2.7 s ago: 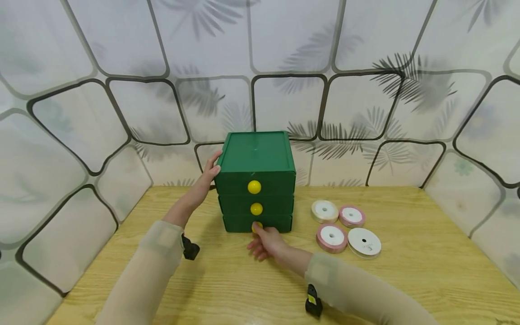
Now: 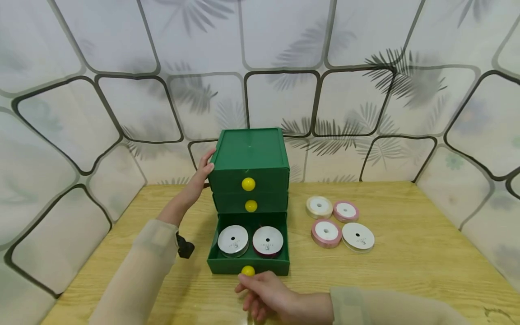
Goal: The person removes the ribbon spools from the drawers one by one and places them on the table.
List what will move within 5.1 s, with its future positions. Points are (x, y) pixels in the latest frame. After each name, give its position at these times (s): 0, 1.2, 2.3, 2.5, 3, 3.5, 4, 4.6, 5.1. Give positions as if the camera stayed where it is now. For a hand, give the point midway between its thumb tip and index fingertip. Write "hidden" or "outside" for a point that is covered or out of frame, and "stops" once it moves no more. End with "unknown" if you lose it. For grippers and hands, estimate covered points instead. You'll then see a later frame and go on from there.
cream ribbon spool with white sides: (233, 240) (233, 240) (235, 238) (235, 239) (236, 238) (235, 237) (241, 237) (275, 236) (312, 240)
right hand: (237, 282) (240, 230) (230, 240) (231, 240) (232, 239) (229, 237) (236, 237) (269, 235) (307, 239)

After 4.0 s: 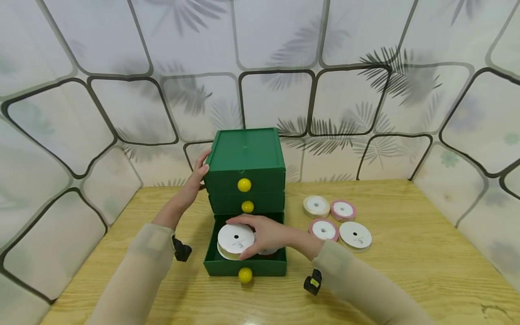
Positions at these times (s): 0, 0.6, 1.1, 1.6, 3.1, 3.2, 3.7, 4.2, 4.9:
cream ribbon spool with white sides: (236, 240) (270, 237) (308, 241) (336, 253) (335, 263) stops
right hand: (232, 239) (265, 236) (304, 239) (332, 251) (332, 261) (333, 257) (316, 236) (285, 229) (261, 237)

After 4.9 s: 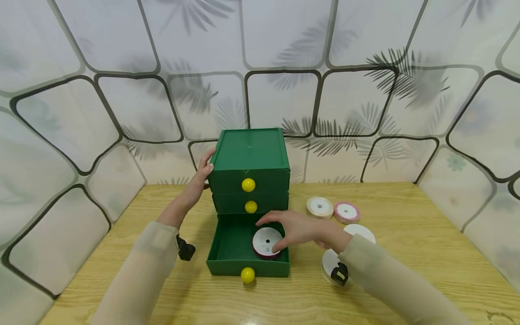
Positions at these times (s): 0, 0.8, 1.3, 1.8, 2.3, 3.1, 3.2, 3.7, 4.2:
red ribbon spool with white sides: (267, 242) (267, 243) (268, 242) (267, 242) (266, 240) (271, 231) (274, 231) (291, 229) (323, 234)
right hand: (264, 237) (264, 242) (265, 244) (265, 244) (264, 242) (267, 232) (269, 232) (286, 228) (318, 234)

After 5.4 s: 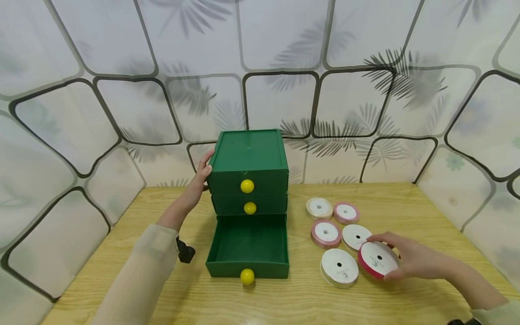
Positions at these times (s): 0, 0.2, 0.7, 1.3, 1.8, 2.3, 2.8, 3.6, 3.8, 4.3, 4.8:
red ribbon spool with white sides: (379, 260) (380, 265) (377, 270) stops
right hand: (375, 259) (376, 262) (374, 268) (375, 270) (375, 263) (344, 251) (305, 271) (259, 284) (253, 283) (243, 282) (243, 276)

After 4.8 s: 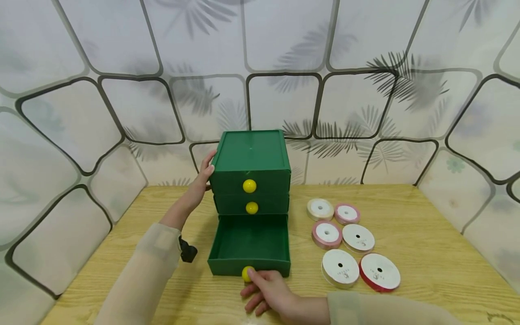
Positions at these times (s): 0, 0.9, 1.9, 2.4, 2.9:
green plastic drawer with yellow knob: (249, 252) (254, 235) (254, 224) stops
right hand: (245, 275) (251, 246) (252, 229) (252, 229) (262, 234)

